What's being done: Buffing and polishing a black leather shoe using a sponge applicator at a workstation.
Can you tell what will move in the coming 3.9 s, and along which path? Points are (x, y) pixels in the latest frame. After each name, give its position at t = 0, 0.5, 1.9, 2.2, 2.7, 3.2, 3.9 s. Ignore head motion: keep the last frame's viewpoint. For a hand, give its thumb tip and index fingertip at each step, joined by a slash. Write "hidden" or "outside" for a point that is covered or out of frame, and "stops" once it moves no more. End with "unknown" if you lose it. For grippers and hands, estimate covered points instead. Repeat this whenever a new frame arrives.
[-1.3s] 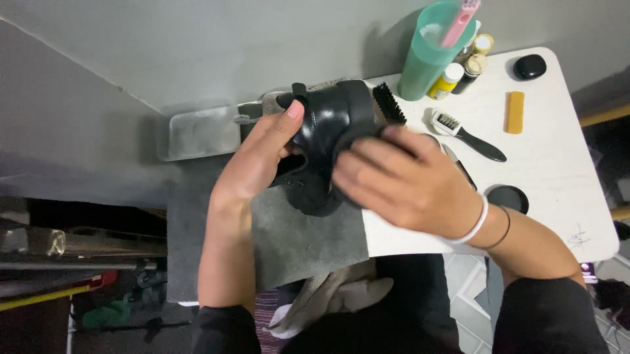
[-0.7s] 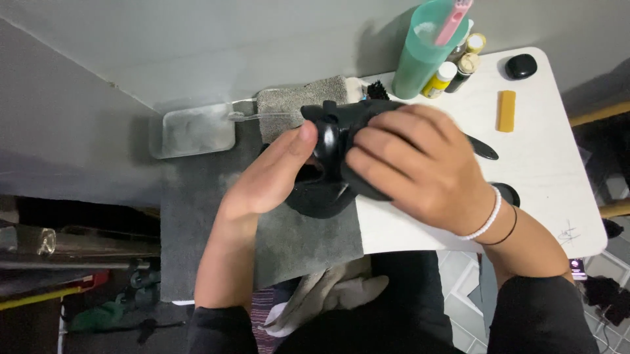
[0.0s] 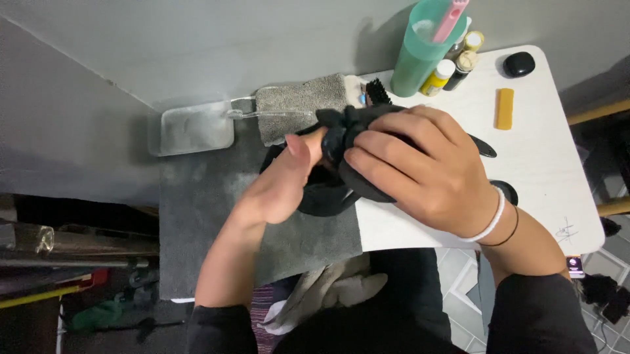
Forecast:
black leather shoe: (340, 149) (333, 146) (311, 132) (293, 116) (294, 113) (298, 112) (291, 105)
round black sponge applicator: (366, 170) (368, 172) (347, 154) (316, 169) (325, 145) (305, 175) (311, 181)
left hand: (293, 141)/(373, 135) (281, 123)/(355, 121) (229, 100)/(328, 123) (194, 74)/(304, 61) (214, 78)/(314, 61) (213, 81)/(310, 59) (210, 67)/(224, 53)
right hand: (360, 150)/(354, 149) (353, 170)/(345, 174) (327, 155)/(327, 157) (297, 193)/(296, 188) (296, 163)/(294, 162) (292, 206)/(283, 193) (296, 203)/(292, 196)

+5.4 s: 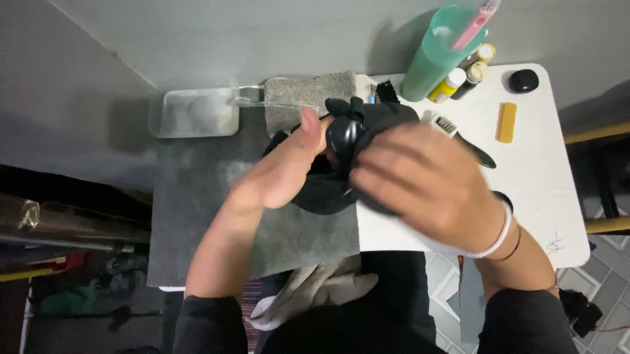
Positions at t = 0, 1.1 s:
black leather shoe: (349, 146) (310, 98)
round black sponge applicator: (379, 175) (348, 138)
left hand: (302, 115)/(363, 148) (257, 74)/(337, 52)
right hand: (361, 175)/(357, 170) (310, 156)/(313, 152)

